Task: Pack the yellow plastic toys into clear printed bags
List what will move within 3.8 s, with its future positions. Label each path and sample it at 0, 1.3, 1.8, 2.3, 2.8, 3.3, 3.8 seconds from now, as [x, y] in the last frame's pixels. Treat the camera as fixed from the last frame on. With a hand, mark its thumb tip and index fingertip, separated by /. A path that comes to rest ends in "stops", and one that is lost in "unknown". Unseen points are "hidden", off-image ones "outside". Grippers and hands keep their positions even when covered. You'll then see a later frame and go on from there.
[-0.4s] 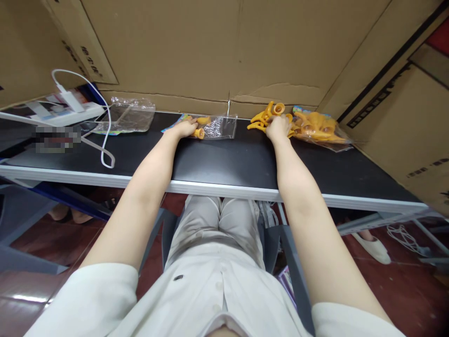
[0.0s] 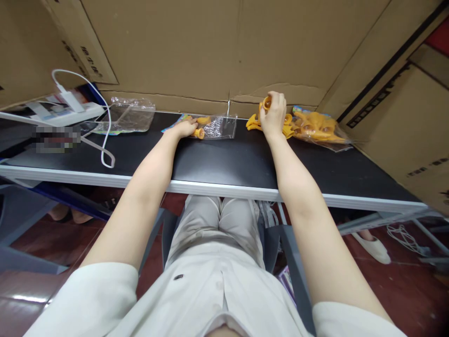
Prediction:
clear printed plastic bag: [210, 127] [214, 136] [214, 137] [212, 137] [210, 133] stops
yellow plastic toy: [267, 103] [229, 129] [226, 128] [224, 129] [212, 126] [207, 124] [206, 124]
left hand: [197, 123]/[198, 119] [203, 123]/[206, 126] [202, 125]/[201, 131] [202, 126]/[202, 131] [193, 114]/[197, 120] stops
right hand: [262, 106]/[262, 93] [240, 131]/[236, 131] [238, 131]/[234, 131] [236, 132]/[233, 132] [225, 130]/[222, 128] [228, 133]/[222, 127] [226, 136]/[225, 125]

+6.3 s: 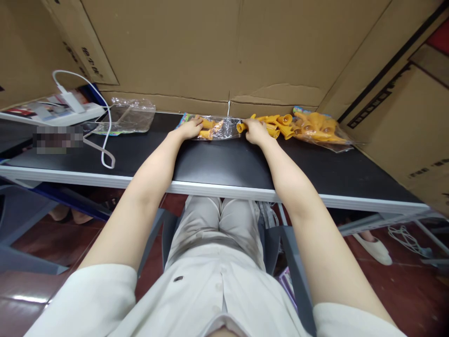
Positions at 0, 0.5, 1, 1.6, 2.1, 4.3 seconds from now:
yellow plastic toy: [243, 127] [241, 130] [227, 133] [222, 128] hidden hidden
left hand: [202, 125]/[205, 118] [203, 125]/[204, 120] [206, 124]/[209, 120] [204, 118]/[205, 116] [204, 116]/[205, 114] [205, 113]/[210, 118]
right hand: [247, 131]/[240, 122] [248, 133]/[239, 126] [233, 139]/[230, 132] [235, 137]/[235, 136] [236, 132]/[233, 134] [234, 136]/[232, 130]

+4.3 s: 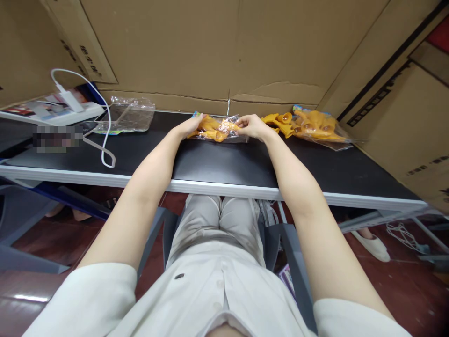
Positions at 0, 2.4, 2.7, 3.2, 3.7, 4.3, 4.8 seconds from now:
clear printed plastic bag: [217, 129] [217, 142] [222, 147] [221, 146] [220, 147] [214, 146] [218, 148]
left hand: [204, 112]/[210, 117] [202, 116]/[202, 114] [209, 125]/[206, 126] [208, 128]/[204, 123] [203, 130]/[205, 127] [198, 127]/[202, 129] [210, 117]/[217, 120]

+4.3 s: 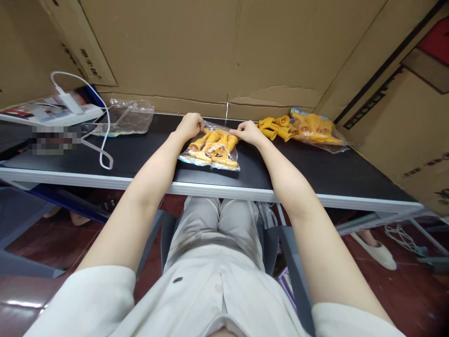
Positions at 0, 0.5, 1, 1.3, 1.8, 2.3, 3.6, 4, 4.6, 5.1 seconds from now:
clear printed plastic bag: [213, 148] [216, 150] [241, 113] [306, 94] [330, 116] hidden [322, 117] stops
clear printed plastic bag: [127, 117] [127, 117] [127, 117] [127, 117] [127, 117] [127, 117] [177, 117] [214, 128] [210, 127] [205, 126]
yellow plastic toy: hidden hidden hidden [261, 130] [261, 130] [261, 130] hidden [250, 128] stops
left hand: [197, 129]/[201, 131] [209, 120]/[216, 122] [192, 117]/[197, 119] [194, 120]/[198, 122] [194, 122]/[200, 123] [195, 123]/[200, 123] [196, 134]/[193, 136] [208, 136]/[204, 142] [194, 127]/[191, 128] [191, 131]/[187, 124]
right hand: [230, 134]/[238, 135] [229, 135]/[231, 134] [260, 103]/[256, 104] [310, 103]/[312, 99] [327, 119]/[332, 121] unknown

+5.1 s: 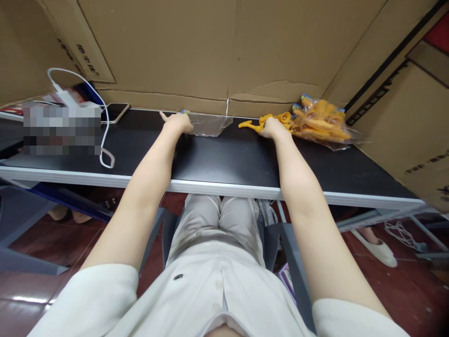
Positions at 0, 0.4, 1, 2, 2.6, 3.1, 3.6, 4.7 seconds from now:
clear printed plastic bag: [206, 124] [199, 122] [198, 122] [186, 122] [184, 123] [187, 123] [198, 125] [214, 127]
yellow plastic toy: [253, 126] [252, 126] [239, 112] [233, 131] [229, 133] [229, 129] [231, 130] [216, 130]
left hand: [191, 129]/[187, 121] [194, 135]/[191, 129] [196, 129]/[190, 122] [213, 126]/[199, 104] [213, 127]/[202, 125] [215, 127]/[215, 128] [225, 129]/[228, 132] unknown
right hand: [258, 135]/[261, 129] [255, 134]/[260, 128] [245, 122]/[245, 117] [241, 136]/[238, 132] [238, 137]/[234, 132] [234, 134]/[233, 129] [226, 137]/[225, 134] [223, 140]/[225, 136]

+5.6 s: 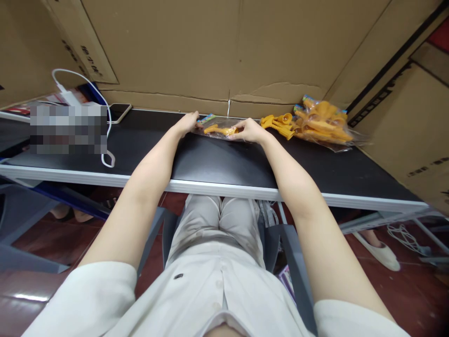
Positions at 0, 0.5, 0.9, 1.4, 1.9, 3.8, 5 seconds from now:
clear printed plastic bag: [220, 128] [223, 129] [224, 129] [223, 128] [222, 129] [206, 123] [209, 126]
yellow plastic toy: [220, 130] [222, 128] [219, 127] [212, 130] [209, 132] [199, 127] [200, 129]
yellow plastic toy: hidden hidden hidden hidden [271, 123] hidden [251, 122]
left hand: [200, 112]/[203, 118] [202, 111]/[205, 119] [198, 109]/[204, 113] [196, 107]/[199, 112] [197, 109]/[204, 113] [191, 125]/[186, 120] [193, 127]/[190, 121]
right hand: [226, 140]/[230, 135] [226, 138]/[230, 136] [224, 137]/[224, 134] [217, 139]/[218, 131] [214, 141]/[215, 133] unknown

